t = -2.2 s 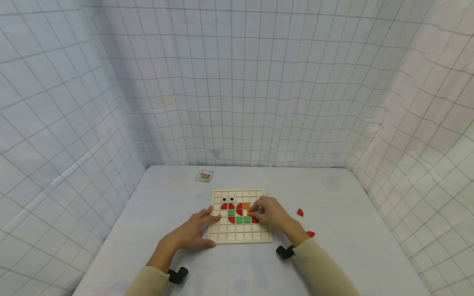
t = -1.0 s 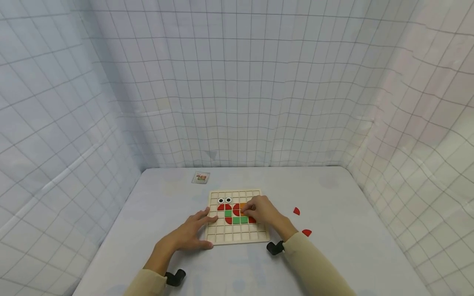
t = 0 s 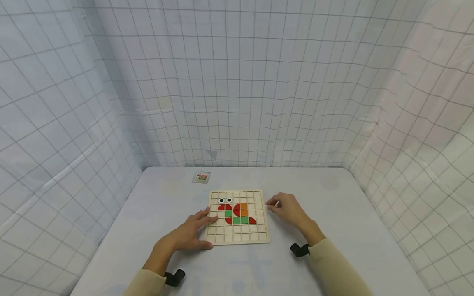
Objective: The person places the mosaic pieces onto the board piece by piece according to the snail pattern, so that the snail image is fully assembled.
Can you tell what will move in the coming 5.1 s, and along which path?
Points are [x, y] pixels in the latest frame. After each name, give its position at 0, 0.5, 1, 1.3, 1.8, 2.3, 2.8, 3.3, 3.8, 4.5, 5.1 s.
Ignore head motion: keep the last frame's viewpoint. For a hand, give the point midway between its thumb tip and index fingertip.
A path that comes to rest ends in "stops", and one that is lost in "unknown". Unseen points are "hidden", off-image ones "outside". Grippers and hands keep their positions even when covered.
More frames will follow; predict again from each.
red quarter-circle mosaic tile: hidden hidden [298, 211] [297, 211] [293, 209] [283, 206] [268, 204] [252, 206] stops
right hand: [260, 207] [279, 206] [287, 211] [287, 212] [283, 211] [274, 208] [259, 205] [245, 205] stops

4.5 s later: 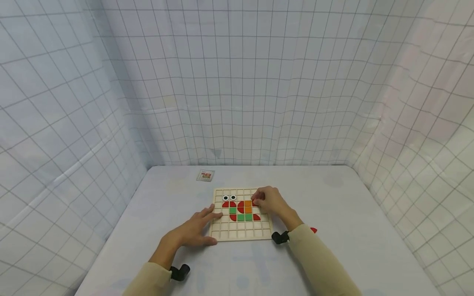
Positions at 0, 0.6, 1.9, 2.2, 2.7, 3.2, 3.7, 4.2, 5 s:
red quarter-circle mosaic tile: [313, 230] [313, 230] [313, 230] [313, 230] [313, 230] [311, 229] [303, 224] [299, 224] [282, 217]
right hand: [246, 200] [246, 202] [253, 202] [261, 203] [290, 223] [300, 233] [292, 228] [288, 225] [273, 218]

